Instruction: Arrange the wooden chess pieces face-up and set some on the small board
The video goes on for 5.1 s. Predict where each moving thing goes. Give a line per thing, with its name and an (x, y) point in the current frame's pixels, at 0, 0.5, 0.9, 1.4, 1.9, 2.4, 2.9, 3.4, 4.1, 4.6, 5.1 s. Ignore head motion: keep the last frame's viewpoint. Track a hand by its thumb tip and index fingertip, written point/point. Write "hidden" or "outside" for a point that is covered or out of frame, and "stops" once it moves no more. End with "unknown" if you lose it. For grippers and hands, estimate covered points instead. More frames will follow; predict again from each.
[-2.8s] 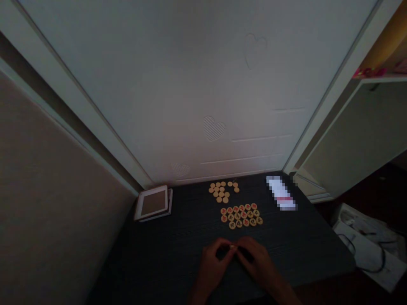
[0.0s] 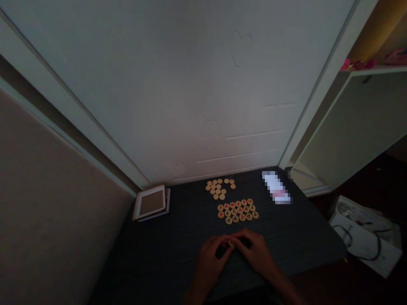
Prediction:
round wooden chess piece with red character: (231, 242) (219, 227) (221, 224) stops
round wooden chess piece with red character: (232, 181) (232, 181) (232, 181) (232, 181) (232, 181) (232, 181) (232, 181) hidden hidden (233, 247) (232, 246)
round wooden chess piece with black character: (233, 186) (233, 186) (233, 186) (233, 186) (233, 186) (233, 186) (232, 187) (229, 206) (224, 246) (222, 247) hidden
left hand: (232, 248)/(232, 240) (219, 231)/(220, 227) (222, 228)/(221, 225) (222, 228)/(222, 222) (221, 227)/(220, 219) (216, 240)/(220, 237) (214, 240)/(218, 239) (215, 241)/(219, 240) (211, 238)/(214, 236) (220, 252)/(225, 246) (216, 239)/(222, 228)
right hand: (233, 241)/(231, 240) (239, 233)/(235, 231) (242, 231)/(238, 230) (244, 231)/(239, 229) (238, 237)/(231, 231) (240, 226)/(234, 220) (231, 190)/(230, 180) (231, 185)/(231, 182) (226, 250)/(222, 246) (236, 254)/(229, 246) (233, 250)/(228, 245)

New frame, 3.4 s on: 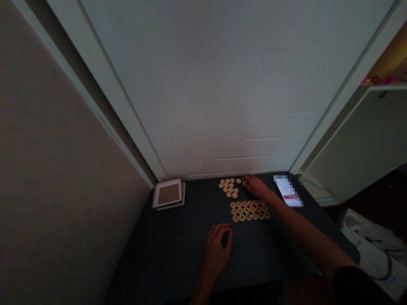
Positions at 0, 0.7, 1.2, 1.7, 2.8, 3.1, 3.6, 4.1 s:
round wooden chess piece with red character: hidden hidden (247, 241) (245, 240) (245, 229) (245, 232) (246, 232) (250, 232)
round wooden chess piece with black character: (242, 203) (238, 239) (237, 239) hidden (213, 209) stops
left hand: (229, 234)/(234, 233) (227, 229)/(229, 228) (234, 244)/(239, 239) (230, 232)/(236, 222) (245, 235)/(246, 231) (245, 229)/(243, 231) (244, 231)/(245, 230) (244, 237)/(247, 235)
right hand: (243, 184)/(243, 182) (240, 243)/(236, 239) (249, 248)/(243, 240) (247, 243)/(241, 239) (247, 233)/(242, 228) (246, 238)/(240, 226) (245, 238)/(242, 230) (253, 241)/(248, 234)

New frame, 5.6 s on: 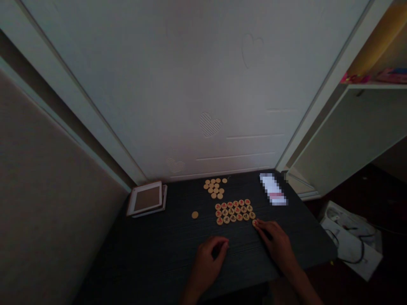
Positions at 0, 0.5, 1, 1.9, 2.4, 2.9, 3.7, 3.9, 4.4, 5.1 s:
round wooden chess piece with black character: (195, 214) (195, 214) (195, 214) (218, 249) (220, 242) (224, 239) (224, 237) (225, 241) (225, 239) (226, 243)
left hand: (227, 243)/(229, 244) (208, 229)/(211, 226) (190, 224)/(193, 215) (220, 257)/(224, 245) (220, 249)/(224, 243) (223, 249)/(226, 244) (222, 247)/(225, 242) (222, 246)/(225, 240) (223, 244)/(225, 239) (227, 247)/(227, 240)
right hand: (258, 230)/(256, 225) (260, 230)/(256, 224) (260, 234)/(255, 227) (232, 244)/(225, 242) (231, 243)/(226, 239) (231, 247)/(223, 243) (228, 248)/(222, 242) (228, 247)/(223, 242) (230, 248)/(224, 239) (228, 251)/(227, 244)

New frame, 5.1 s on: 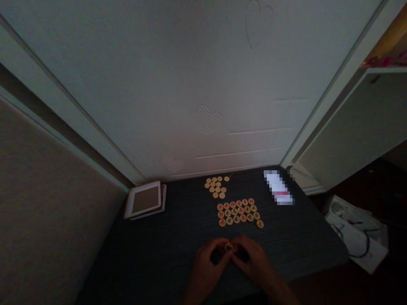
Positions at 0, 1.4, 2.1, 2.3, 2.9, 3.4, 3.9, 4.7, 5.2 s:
round wooden chess piece with black character: (229, 247) (227, 248) (228, 248) (228, 247) (231, 249) (239, 243) (251, 231) (253, 231) (252, 226)
right hand: (232, 255)/(230, 248) (232, 257)/(229, 250) (233, 256)/(229, 248) (233, 256)/(228, 246) (233, 250)/(231, 248) (241, 242)/(240, 242) (252, 234)/(251, 232) (259, 246)/(253, 234) (258, 242)/(253, 228)

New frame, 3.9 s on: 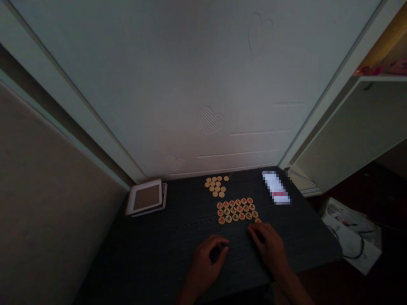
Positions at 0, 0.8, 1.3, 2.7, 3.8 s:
round wooden chess piece with black character: (207, 185) (207, 185) (207, 185) (203, 196) (229, 243)
left hand: (227, 248)/(230, 244) (228, 247)/(231, 245) (228, 248)/(230, 246) (204, 198)/(205, 195) (230, 248)/(229, 243)
right hand: (251, 231)/(250, 230) (257, 243)/(252, 232) (256, 240)/(251, 226) (262, 239)/(257, 229) (235, 249)/(224, 243)

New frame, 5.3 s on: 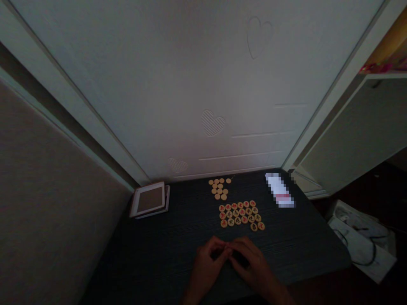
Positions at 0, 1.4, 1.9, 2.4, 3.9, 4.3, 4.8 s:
round wooden chess piece with black character: (229, 250) (232, 246) (231, 245) (230, 246) (231, 245) (244, 233) (246, 231)
left hand: (232, 248)/(230, 251) (233, 253)/(232, 246) (232, 251)/(233, 243) (232, 250)/(231, 245) (230, 249)/(233, 243) (229, 249)/(231, 246) (229, 249)/(231, 246)
right hand: (232, 257)/(226, 247) (232, 248)/(233, 247) (236, 245)/(232, 245) (234, 248)/(230, 244) (235, 254)/(229, 245) (248, 242)/(244, 235) (249, 237)/(244, 231)

